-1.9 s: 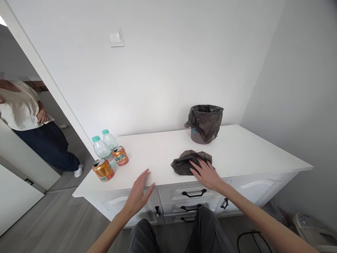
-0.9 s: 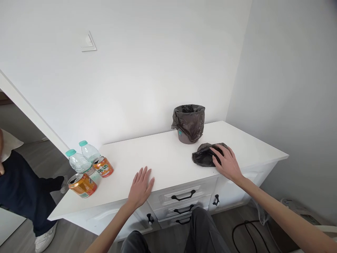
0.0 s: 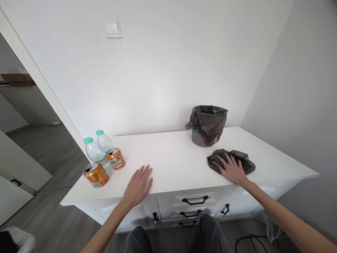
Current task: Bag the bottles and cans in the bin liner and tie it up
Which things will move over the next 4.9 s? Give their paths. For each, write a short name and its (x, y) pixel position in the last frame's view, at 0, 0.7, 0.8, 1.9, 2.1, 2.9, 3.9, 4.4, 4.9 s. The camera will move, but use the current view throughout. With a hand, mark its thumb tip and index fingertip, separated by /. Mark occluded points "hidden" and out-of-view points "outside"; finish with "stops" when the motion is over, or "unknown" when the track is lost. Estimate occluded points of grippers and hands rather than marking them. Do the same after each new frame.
small mauve plastic bin: (206, 131) (206, 131) (206, 131) (204, 132) (200, 133) (169, 157) (172, 152) stops
dark plastic bin liner: (209, 122) (209, 122) (209, 122) (206, 123) (202, 124) (169, 144) (171, 141) stops
clear bottle with teal cap: (96, 154) (96, 154) (96, 154) (96, 154) (96, 154) (96, 154) (95, 159) (111, 87) (168, 127)
left hand: (152, 180)/(153, 169) (151, 181)/(153, 170) (151, 181)/(153, 170) (149, 181)/(151, 171) (148, 182)/(151, 172) (149, 182)/(150, 172) (91, 142)/(84, 141) (99, 67)/(85, 57) (172, 124)/(169, 121)
right hand: (216, 164)/(217, 155) (219, 162)/(219, 154) (222, 162)/(220, 153) (205, 120)/(208, 115) (201, 121)/(205, 119) (181, 146)/(180, 140) (202, 170)/(200, 171) (201, 169)/(198, 171) (201, 166)/(199, 168)

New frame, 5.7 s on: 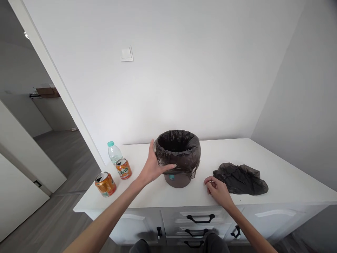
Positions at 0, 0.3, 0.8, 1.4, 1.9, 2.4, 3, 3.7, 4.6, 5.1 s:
clear bottle with teal cap: (115, 154) (115, 154) (115, 154) (180, 143) (185, 152) (185, 152) (185, 152) (185, 152) hidden hidden
orange soda can: (124, 169) (124, 169) (124, 169) (124, 169) (124, 169) (132, 132) (179, 145) stops
orange soda can: (106, 184) (106, 184) (106, 184) (106, 184) (106, 184) (106, 184) (106, 184) (107, 195) (165, 147) (165, 147)
left hand: (174, 167)/(152, 139) (138, 150)/(130, 135) (110, 146)/(111, 142) (181, 139)/(184, 129) (133, 158)/(130, 152) (127, 130)/(121, 126) (125, 164)/(121, 158) (113, 180)/(111, 185) (136, 184)/(133, 177) (136, 189)/(133, 177)

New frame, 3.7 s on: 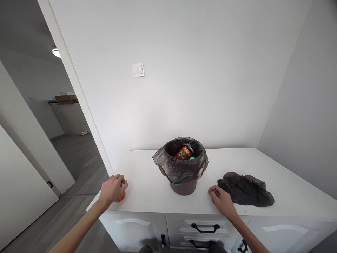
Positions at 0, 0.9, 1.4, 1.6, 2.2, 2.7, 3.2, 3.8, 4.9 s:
dark plastic bin liner: (183, 160) (183, 160) (183, 160) (183, 160) (181, 158) (183, 145) (181, 150) (181, 148) (180, 145)
orange soda can: (120, 195) (174, 153) (174, 153) (174, 153) (174, 153) (174, 153) hidden hidden hidden
left hand: (125, 181)/(124, 186) (145, 187)/(142, 180) (144, 191)/(142, 180) (144, 191)/(142, 180) (157, 145)/(163, 151) (152, 133)/(147, 124) (134, 147)/(133, 143) (162, 131)/(165, 137) (172, 115)/(171, 121)
right hand: (212, 193)/(209, 194) (212, 191)/(210, 193) (211, 192)/(210, 194) (211, 192)/(209, 195) (204, 149)/(208, 144) (220, 133)/(220, 131) (229, 164)/(228, 164) (200, 135)/(197, 138) (177, 119)/(182, 129)

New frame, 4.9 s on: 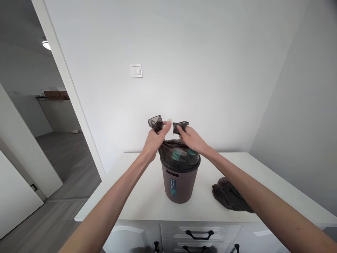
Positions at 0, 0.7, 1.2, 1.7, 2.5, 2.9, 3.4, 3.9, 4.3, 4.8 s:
dark plastic bin liner: (178, 153) (179, 160) (179, 170) (180, 166) (185, 162) (186, 163) (181, 163) (184, 164) (184, 167) (179, 170)
left hand: (171, 123)/(170, 128) (168, 131)/(164, 141) (179, 141)/(174, 142) (186, 162)/(166, 132) (182, 151)/(182, 155) (184, 151)/(187, 160) (186, 136)/(188, 143) (183, 142)/(181, 148) (172, 144)/(167, 152) (176, 142)/(173, 149)
right hand: (176, 126)/(181, 136) (177, 133)/(179, 142) (167, 161)/(168, 153) unknown

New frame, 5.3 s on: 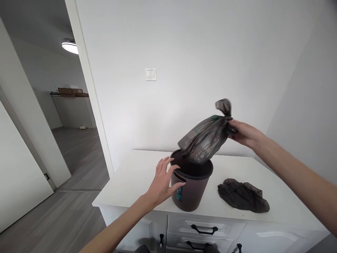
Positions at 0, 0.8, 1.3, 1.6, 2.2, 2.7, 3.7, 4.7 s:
dark plastic bin liner: (243, 195) (243, 195) (243, 195) (243, 195) (223, 206) outside (185, 218) (174, 210)
small mauve plastic bin: (190, 183) (187, 166) (186, 162) (185, 163) (186, 170) stops
dark plastic bin liner: (205, 138) (244, 156) (230, 162) (229, 167) stops
left hand: (183, 183)/(181, 171) (186, 169)/(183, 161) (185, 167)/(183, 159) (185, 167)/(183, 160) (180, 199)/(179, 187) (194, 243)/outside (151, 200)/(152, 195) (185, 239)/(184, 231)
right hand: (224, 121)/(225, 122) (249, 153)/(249, 153) (216, 162)/(216, 165) (214, 178)/(213, 172) (223, 206)/(220, 210) (228, 226)/(215, 213) (223, 218)/(211, 213) (194, 228)/(187, 230)

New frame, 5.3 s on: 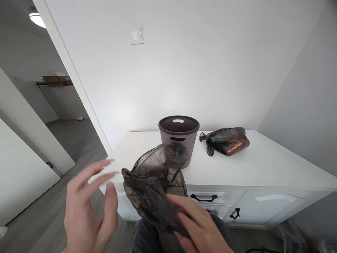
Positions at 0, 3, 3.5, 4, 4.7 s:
dark plastic bin liner: (155, 186) (177, 124) (182, 123) (183, 123) (178, 124)
left hand: (122, 186)/(122, 171) (177, 87)/(171, 82) (172, 86)/(169, 88) (174, 105)/(171, 99) (164, 125)/(159, 115)
right hand: (175, 229)/(165, 220) (170, 120)/(173, 121) (179, 111)/(175, 112) (169, 123)/(170, 124) (191, 111)/(186, 113)

